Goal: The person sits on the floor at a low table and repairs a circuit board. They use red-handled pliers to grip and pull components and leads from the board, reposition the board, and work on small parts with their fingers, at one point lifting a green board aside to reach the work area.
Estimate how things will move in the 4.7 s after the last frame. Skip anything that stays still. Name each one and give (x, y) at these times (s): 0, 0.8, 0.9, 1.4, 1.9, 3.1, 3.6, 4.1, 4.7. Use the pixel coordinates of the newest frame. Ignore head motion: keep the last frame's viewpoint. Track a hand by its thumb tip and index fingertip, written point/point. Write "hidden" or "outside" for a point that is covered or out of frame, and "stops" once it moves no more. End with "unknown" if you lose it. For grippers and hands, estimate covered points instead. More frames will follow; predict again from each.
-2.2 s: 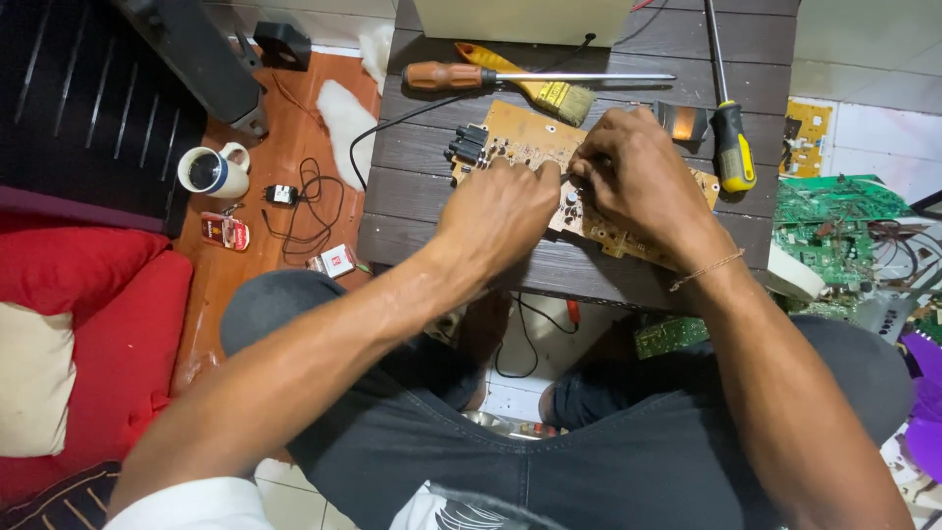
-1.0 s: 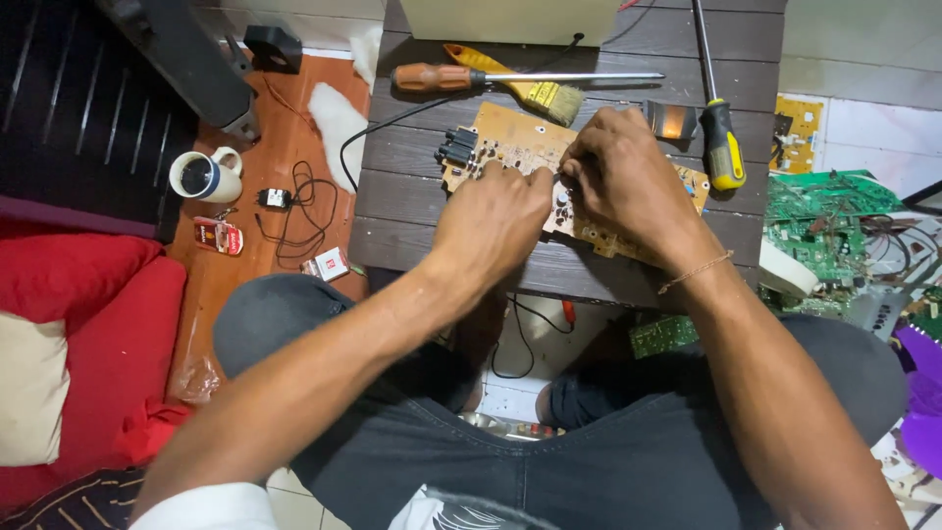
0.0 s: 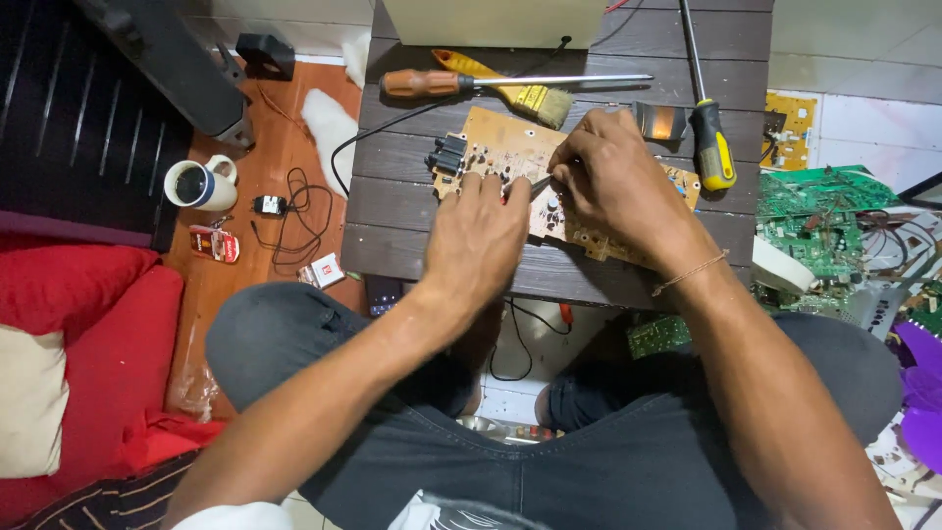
red-handled pliers: (533, 190) (514, 165) (511, 161) (497, 143) (506, 148) (420, 148) (429, 138) (467, 157) (470, 167)
left hand: (515, 204)/(509, 199) (548, 138)/(525, 155) (548, 138)/(529, 151) (508, 165)/(500, 139) (523, 176)/(513, 146) (408, 170)/(413, 146) (429, 150)/(422, 132) (462, 171)/(463, 153) (459, 183)/(459, 163)
right hand: (566, 174)/(566, 168) (577, 167)/(576, 158) (580, 161)/(580, 151) (550, 166)/(547, 159) (529, 172)/(528, 167) (641, 134)/(648, 131) (612, 172)/(625, 166) (584, 188)/(585, 175) (548, 207)/(508, 174)

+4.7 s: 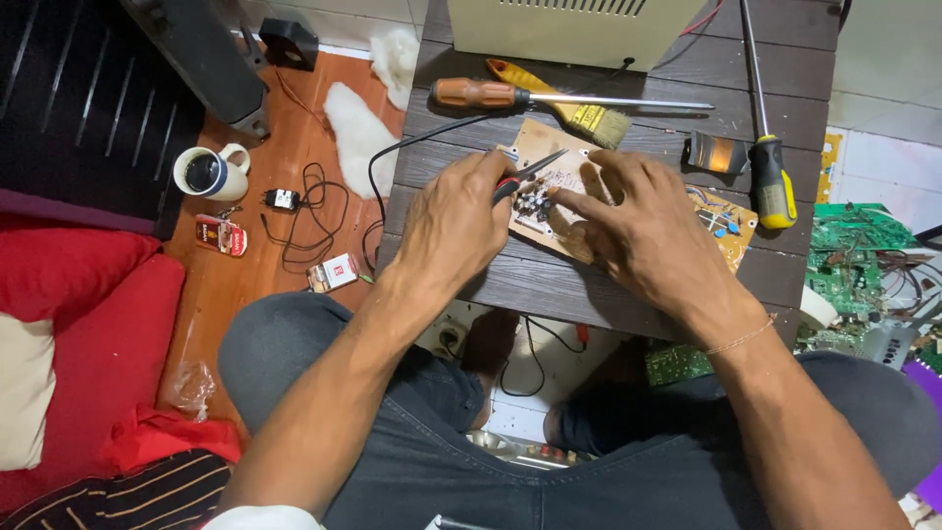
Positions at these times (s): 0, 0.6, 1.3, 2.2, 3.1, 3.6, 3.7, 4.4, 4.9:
red-handled pliers: (514, 181) (507, 193) (526, 266) (536, 260) (527, 252) (532, 259) (531, 255) (540, 260) (534, 263)
left hand: (501, 197)/(503, 177) (509, 210)/(506, 219) (526, 270)/(532, 268) (535, 264)/(544, 265) (529, 255)/(534, 253) (529, 262)/(548, 274) (528, 259)/(547, 272) (537, 262)/(556, 276) (539, 267)/(545, 289)
right hand: (589, 228)/(552, 191) (579, 219)/(558, 190) (567, 207)/(556, 208) stops

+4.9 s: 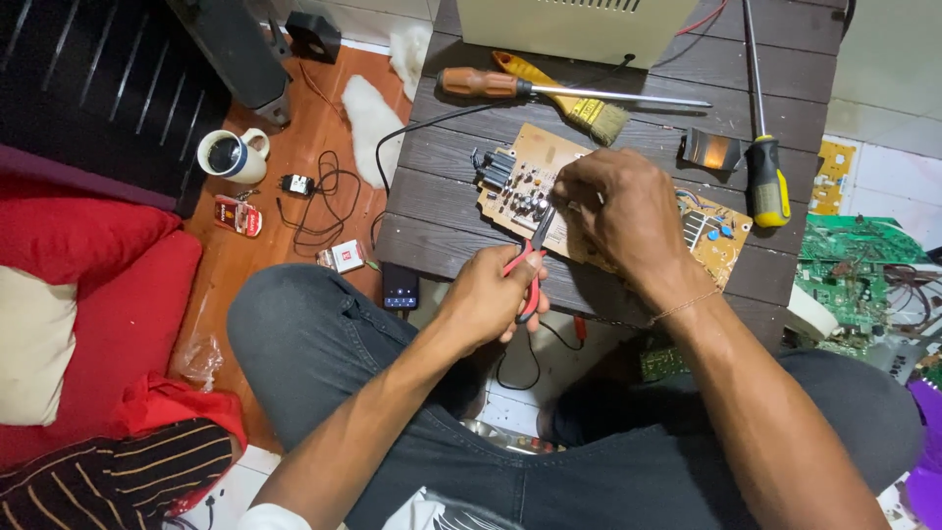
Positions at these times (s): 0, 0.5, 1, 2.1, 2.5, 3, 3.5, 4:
red-handled pliers: (531, 253) (530, 255) (529, 247) (522, 254) (516, 250) (517, 244) (522, 227) (521, 247)
left hand: (536, 256)/(542, 279) (528, 255)/(540, 277) (523, 239)/(534, 264) (521, 250)/(536, 275) (517, 241)/(523, 271) (513, 222)/(520, 254) (520, 203)/(528, 230) (518, 242)/(531, 272)
right hand: (569, 193)/(561, 188) (563, 205)/(556, 201) (567, 203)/(562, 197) (545, 244)/(560, 175) (544, 248)/(546, 185) (550, 247)/(550, 195) (557, 247)/(553, 195) (542, 244)/(547, 191)

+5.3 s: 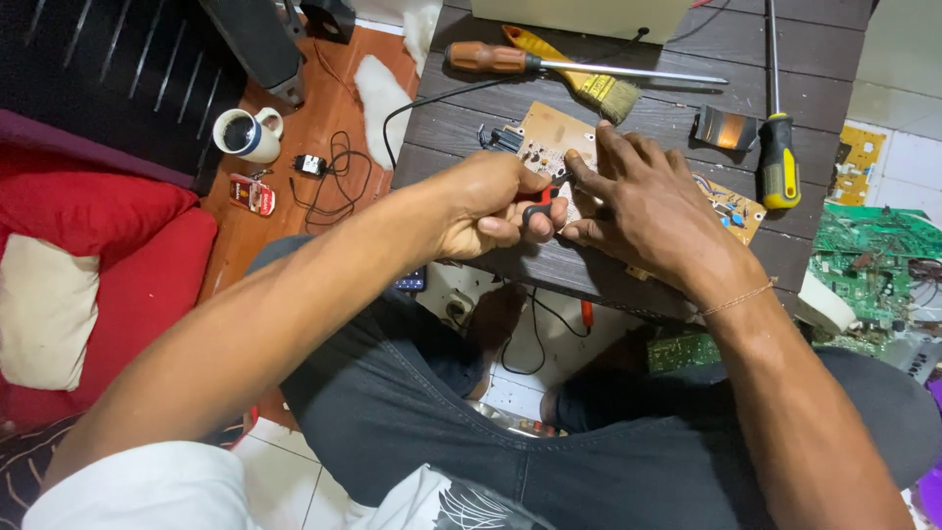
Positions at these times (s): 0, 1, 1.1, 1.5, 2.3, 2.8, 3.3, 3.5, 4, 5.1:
red-handled pliers: (542, 197) (502, 185) (498, 183) (509, 170) (528, 177) (528, 177) (529, 181) (545, 178) (503, 88) (539, 141)
tan circuit board: (621, 191) (618, 208) (617, 208) (619, 210) (613, 216) (615, 211) (613, 211) (615, 215) (609, 210) (625, 207)
left hand: (537, 170)/(551, 199) (476, 170)/(473, 168) (471, 156)/(469, 158) (488, 144)/(487, 144) (509, 150)/(509, 145) (508, 145)/(510, 143) (505, 143)/(500, 140) (530, 134)/(515, 124) (456, 91)/(509, 74) (572, 188)/(562, 189)
right hand: (565, 234)/(568, 165) (571, 214)/(573, 207) (579, 214)/(576, 207) (580, 215)/(578, 209) (576, 220)/(572, 212) (577, 216)/(575, 210) (570, 217)/(578, 212) (575, 218)/(578, 210) (582, 203)/(585, 193) (579, 183)/(573, 176)

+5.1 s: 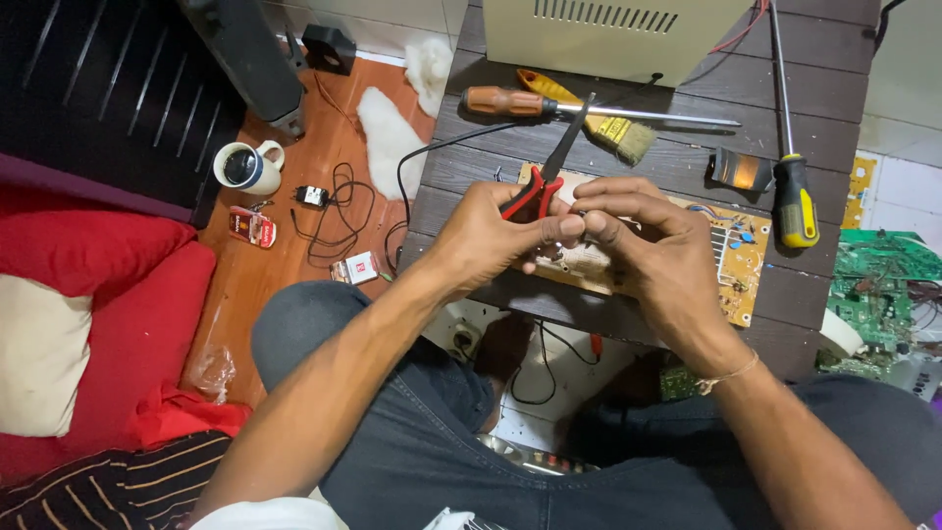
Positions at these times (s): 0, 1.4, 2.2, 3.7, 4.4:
red-handled pliers: (543, 180) (501, 167) (512, 164) (513, 239) (513, 234)
left hand: (578, 226)/(566, 225) (500, 184)/(490, 186) (518, 177)/(498, 179) (484, 239)/(477, 239) (489, 238)/(468, 219)
right hand: (584, 221)/(577, 213) (723, 209)/(723, 192) (649, 241)/(654, 211) (584, 233)/(570, 209) (583, 235)/(566, 208)

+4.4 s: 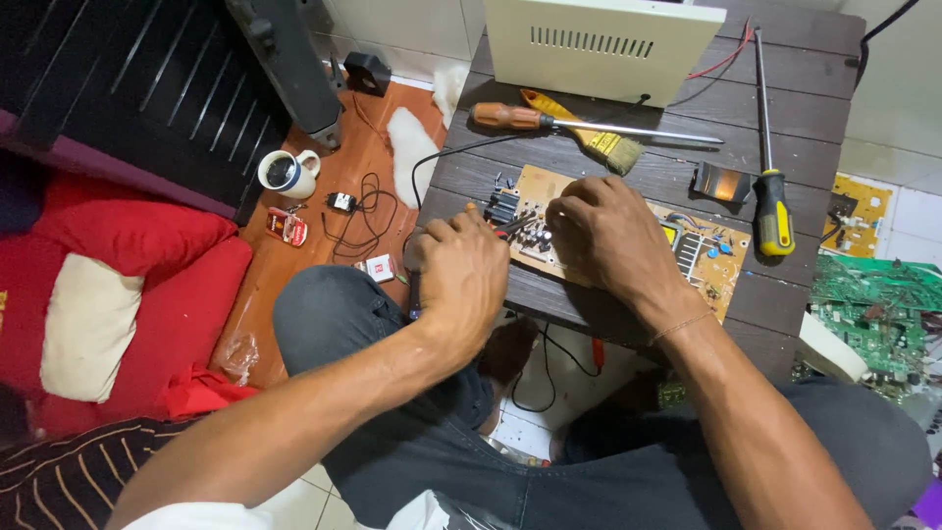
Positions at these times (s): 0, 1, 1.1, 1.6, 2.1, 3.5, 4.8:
red-handled pliers: (502, 233) (517, 234) (518, 234) (518, 232) (510, 235) (527, 228) (519, 222)
tan circuit board: (618, 243) (628, 245) (628, 244) (629, 248) (626, 248) (632, 245) (640, 248)
left hand: (479, 235)/(462, 218) (499, 240)/(476, 212) (498, 242)/(477, 212) (498, 235)/(469, 221) (484, 244)/(473, 207) (510, 245)/(497, 207) (490, 217)/(491, 207)
right hand: (568, 236)/(553, 211) (566, 227)/(546, 213) (565, 229)/(544, 212) (549, 212)/(549, 208) (547, 214)/(545, 210) (559, 214)/(554, 210) (575, 221)/(561, 211)

